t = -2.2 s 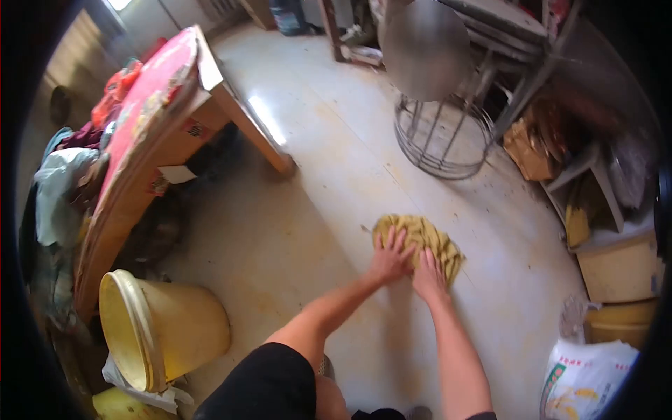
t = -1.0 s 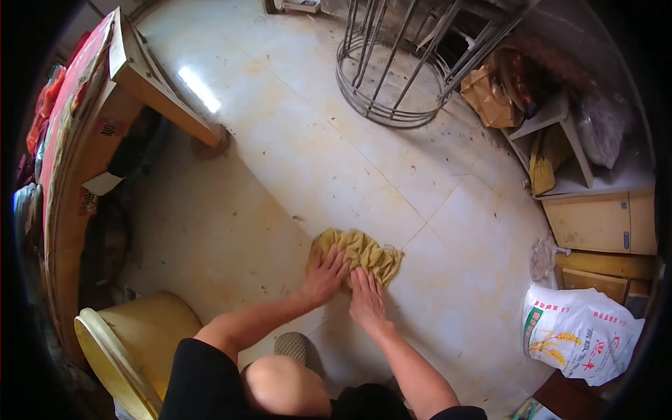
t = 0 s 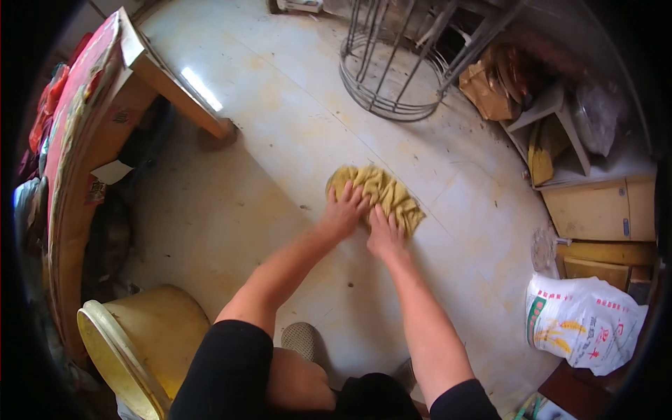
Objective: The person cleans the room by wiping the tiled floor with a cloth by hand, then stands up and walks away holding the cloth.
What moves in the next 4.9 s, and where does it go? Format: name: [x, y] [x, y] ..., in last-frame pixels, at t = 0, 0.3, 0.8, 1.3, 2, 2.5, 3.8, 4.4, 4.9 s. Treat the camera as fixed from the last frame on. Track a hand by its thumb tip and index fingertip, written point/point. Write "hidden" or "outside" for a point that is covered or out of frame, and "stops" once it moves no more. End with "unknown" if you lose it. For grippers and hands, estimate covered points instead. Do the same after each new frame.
yellow cleaning cloth: [376, 197] [303, 273] [301, 223] [221, 281] [240, 211] [182, 209] [220, 322] [244, 367] [283, 255]
left hand: [356, 215]/[368, 195] [302, 302]/[294, 279] [304, 237]/[290, 214] [222, 279]/[199, 275] [238, 210]/[231, 192] [184, 218]/[174, 205] [219, 317]/[203, 321] [247, 368]/[233, 371] [295, 266]/[285, 243]
right hand: [377, 236]/[375, 210] [318, 306]/[308, 285] [325, 261]/[315, 238] [286, 306]/[270, 293] [319, 287]/[305, 263] [320, 284]/[309, 260] [356, 318]/[347, 299] [353, 319]/[344, 302] [336, 329]/[328, 312]

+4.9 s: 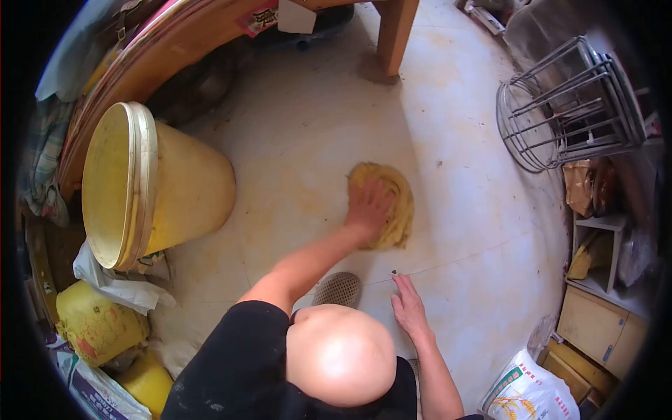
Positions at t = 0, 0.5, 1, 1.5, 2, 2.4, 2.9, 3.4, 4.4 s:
yellow cleaning cloth: [381, 206] [361, 212] [366, 207] [359, 216] [292, 151] [381, 121] [408, 216] [442, 206] [492, 339]
left hand: [386, 222]/[390, 197] [360, 221]/[362, 199] [363, 215]/[366, 192] [357, 230]/[360, 208] [307, 142]/[283, 129] [394, 116]/[385, 97] [409, 233]/[423, 212] [443, 214]/[459, 196] [509, 321]/[520, 311]
right hand: [395, 297]/[397, 278] [415, 305]/[418, 287] [414, 300]/[416, 282] [401, 292]/[402, 274] [432, 331]/[433, 317] [431, 370]/[435, 361] [462, 340]/[470, 326] [459, 294]/[466, 273] [483, 346]/[498, 344]

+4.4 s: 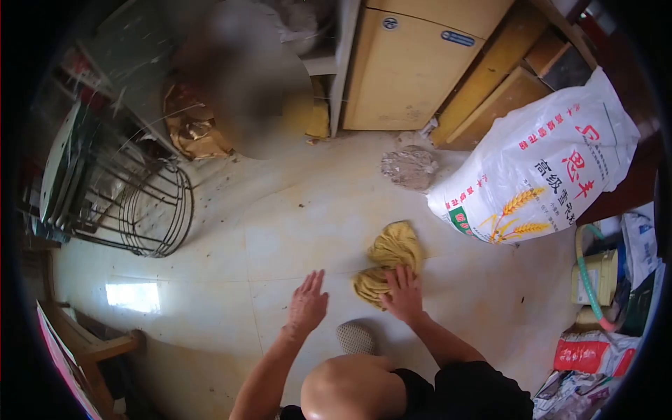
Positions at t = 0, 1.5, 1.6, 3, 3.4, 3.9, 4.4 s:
yellow cleaning cloth: [388, 262] [339, 218] [339, 218] [410, 169] [388, 162] [409, 147] [361, 149]
small clear plastic bag with brownish contents: [410, 166] [359, 150] [343, 129] [290, 25] stops
left hand: [326, 295]/[321, 271] [306, 315]/[302, 303] [305, 316]/[302, 304] [306, 281]/[302, 269] [328, 279]/[325, 267] [323, 267]/[315, 237] [319, 263]/[315, 236]
right hand: [383, 294]/[388, 269] [378, 113]/[375, 108] [368, 76]/[363, 74] [392, 187]/[408, 168] [363, 197]/[365, 177] [382, 159]/[399, 145] [343, 165]/[363, 145]

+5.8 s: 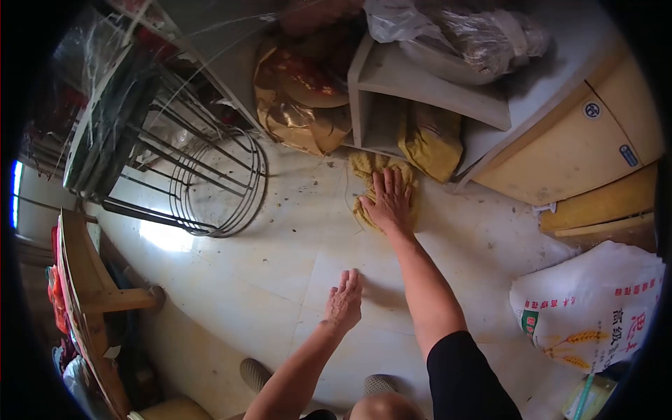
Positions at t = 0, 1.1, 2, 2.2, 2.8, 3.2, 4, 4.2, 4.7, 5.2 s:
yellow cleaning cloth: [383, 189] [321, 228] [267, 224] [296, 185] [307, 203] [308, 217] [490, 289] [507, 262] [475, 220] [506, 260]
left hand: [357, 300]/[357, 274] [314, 304]/[312, 280] [312, 302]/[313, 280] [311, 301]/[311, 278] [311, 304]/[311, 280] [316, 305]/[313, 279] [388, 318]/[388, 283] stops
right hand: [367, 198]/[378, 173] [311, 255]/[305, 232] [259, 247]/[256, 218] [287, 195]/[295, 169] [301, 224]/[300, 200] [291, 246]/[290, 221] [464, 295]/[489, 287] [497, 256]/[517, 254] [450, 225]/[471, 209] [479, 269]/[502, 257]

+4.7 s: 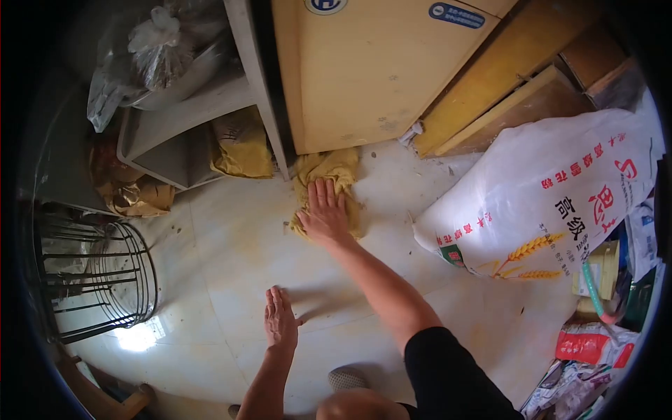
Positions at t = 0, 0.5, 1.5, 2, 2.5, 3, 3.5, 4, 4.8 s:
yellow cleaning cloth: [327, 190] [385, 210] [455, 301] [431, 289] [398, 331] [313, 204] [327, 302] [201, 297] [200, 326]
left hand: [302, 322]/[282, 291] [301, 320]/[281, 289] [292, 334]/[283, 311] [318, 364]/[315, 342] [306, 376]/[296, 356] outside outside outside/[212, 414] [228, 349]/[212, 322]
right hand: [301, 210]/[318, 182] [358, 235]/[379, 210] [438, 301]/[463, 289] [421, 307]/[437, 284] [371, 351]/[383, 330] [282, 223]/[296, 200] [334, 340]/[326, 319] [216, 319]/[201, 302] [212, 332]/[203, 320]

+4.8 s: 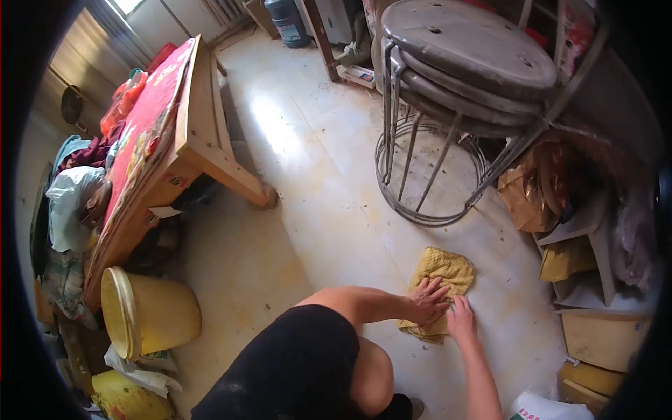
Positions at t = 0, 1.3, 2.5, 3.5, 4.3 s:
yellow cleaning cloth: [439, 292] [221, 229] [292, 220] [267, 242] [360, 219]
left hand: [426, 324]/[447, 302] [229, 222]/[223, 219] [310, 237]/[304, 213] [282, 255]/[269, 236] [384, 249]/[382, 222]
right hand: [450, 311]/[454, 298] [409, 334]/[425, 307] [411, 337]/[427, 308] [411, 341]/[426, 309] [413, 334]/[426, 307]

